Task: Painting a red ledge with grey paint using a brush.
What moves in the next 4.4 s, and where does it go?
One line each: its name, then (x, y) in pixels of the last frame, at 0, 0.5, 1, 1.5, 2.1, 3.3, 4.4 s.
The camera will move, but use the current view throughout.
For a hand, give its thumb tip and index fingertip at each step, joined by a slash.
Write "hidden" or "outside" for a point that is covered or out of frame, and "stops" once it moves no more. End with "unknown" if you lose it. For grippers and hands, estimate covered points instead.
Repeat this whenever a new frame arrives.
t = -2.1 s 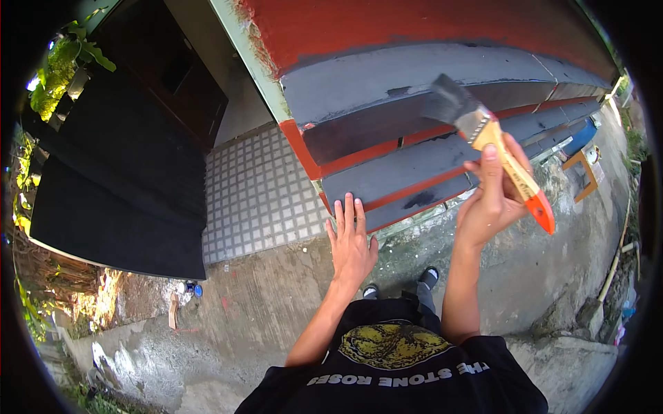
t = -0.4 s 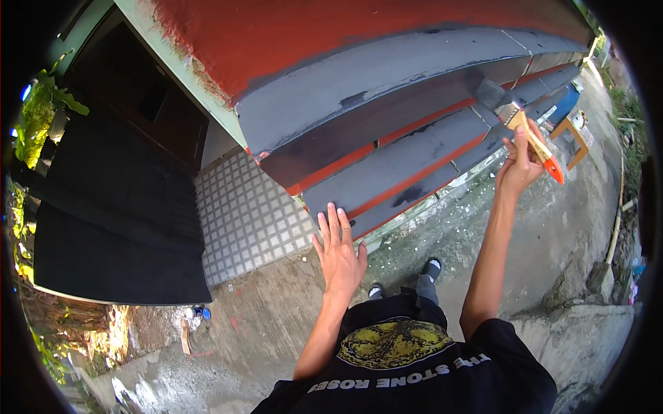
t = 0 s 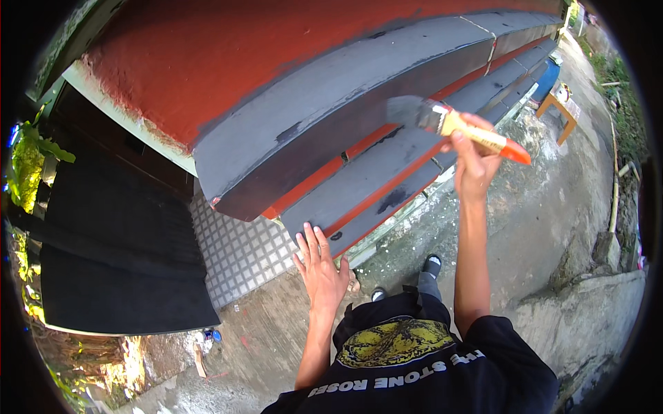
paintbrush with orange-tipped wooden handle: (456, 125) (481, 106) (506, 91) (525, 87) (511, 95) (478, 120) (351, 211)
right hand: (455, 133)/(463, 115) (484, 112)/(487, 96) (508, 96)/(512, 86) (521, 85)/(528, 79) (504, 93)/(512, 84) (474, 124)/(484, 113) (347, 219)/(354, 207)

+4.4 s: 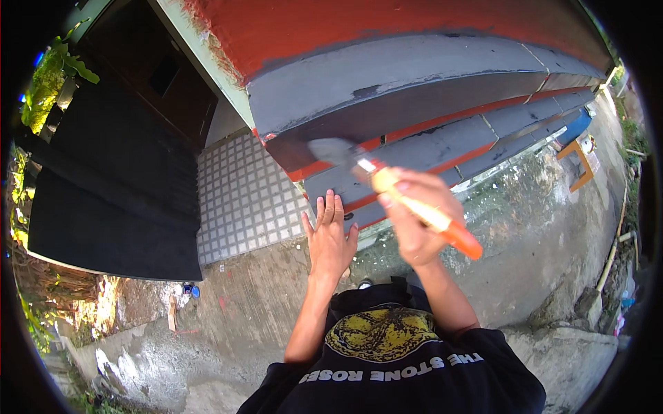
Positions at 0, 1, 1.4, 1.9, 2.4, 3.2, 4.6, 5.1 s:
paintbrush with orange-tipped wooden handle: (394, 188) (380, 208) (413, 185) (526, 200) (492, 250) (476, 186) (470, 190) (473, 195)
left hand: (352, 227)/(334, 198) (359, 227)/(336, 196) (359, 228)/(337, 197) (351, 229)/(332, 197) (364, 210)/(349, 179) (369, 218)/(359, 176) stops
right hand: (387, 196)/(400, 184) (376, 214)/(385, 206) (407, 191)/(433, 173) (527, 202)/(535, 197) (502, 256)/(499, 249) (475, 186)/(477, 178) (473, 193)/(471, 184) (476, 201)/(472, 192)

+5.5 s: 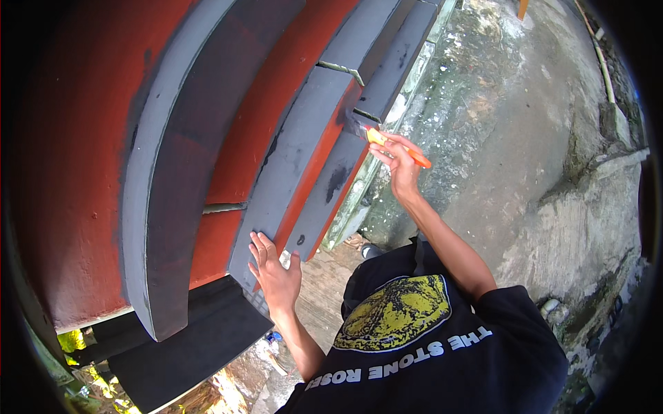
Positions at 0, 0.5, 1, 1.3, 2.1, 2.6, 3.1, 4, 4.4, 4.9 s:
paintbrush with orange-tipped wooden handle: (383, 141) (395, 137) (388, 131) (401, 114) (401, 105) (394, 117) (381, 123) (383, 130) (395, 100) (394, 104)
right hand: (389, 143)/(382, 133) (397, 139)/(391, 132) (399, 130)/(390, 125) (416, 113)/(406, 109) (413, 108)/(401, 101) (406, 115)/(395, 109) (389, 125)/(380, 115) (392, 134)/(380, 122) (402, 104)/(396, 91) (398, 107)/(391, 97)

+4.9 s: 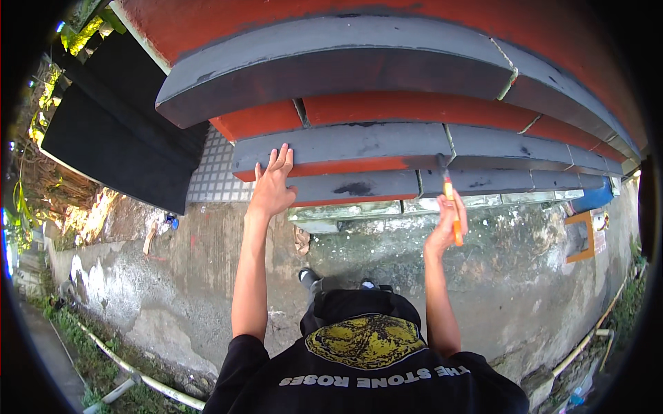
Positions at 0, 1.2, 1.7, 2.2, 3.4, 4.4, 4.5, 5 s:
paintbrush with orange-tipped wooden handle: (450, 197) (365, 200) (430, 202) (316, 205) (337, 199) (403, 199) (417, 202) (347, 197)
left hand: (287, 191)/(288, 152) (289, 184)/(294, 149) (281, 191)/(296, 160) (253, 194)/(262, 165) (258, 198)/(261, 163) stops
right hand: (450, 201)/(452, 192) (367, 204)/(367, 191) (431, 208)/(434, 197) (316, 208)/(315, 195) (338, 205)/(343, 192) (402, 205)/(408, 192) (415, 208)/(421, 196) (350, 206)/(351, 188)

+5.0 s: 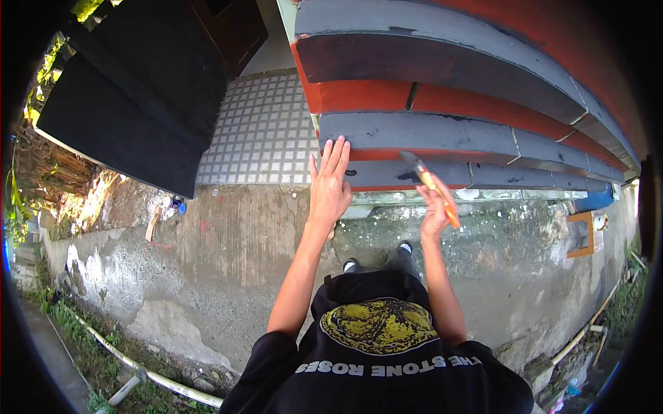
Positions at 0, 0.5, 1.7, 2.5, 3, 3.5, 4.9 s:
paintbrush with orange-tipped wooden handle: (430, 184) (438, 187) (494, 187) (486, 189) (415, 187) (481, 190) (509, 192)
right hand: (434, 193)/(433, 176) (437, 192)/(440, 177) (497, 194)/(498, 183) (487, 196)/(489, 183) (419, 193)/(418, 179) (484, 194)/(485, 183) (508, 199)/(510, 189)

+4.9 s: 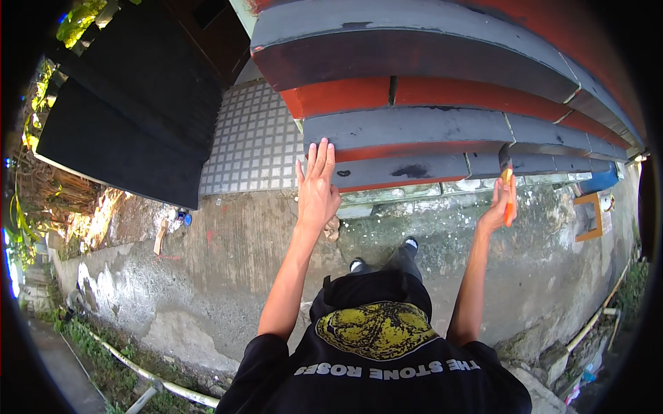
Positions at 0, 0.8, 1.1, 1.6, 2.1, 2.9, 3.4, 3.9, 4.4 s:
paintbrush with orange-tipped wooden handle: (508, 181) (458, 186) (497, 178) (487, 180) (462, 184) (469, 181) (474, 180) (488, 181) (435, 189)
right hand: (507, 188)/(509, 177) (462, 194)/(460, 179) (496, 190)/(499, 176) (487, 187)/(490, 175) (468, 191)/(467, 177) (469, 186)/(470, 172) (475, 188)/(478, 173) (486, 185)/(487, 172) (436, 198)/(433, 183)

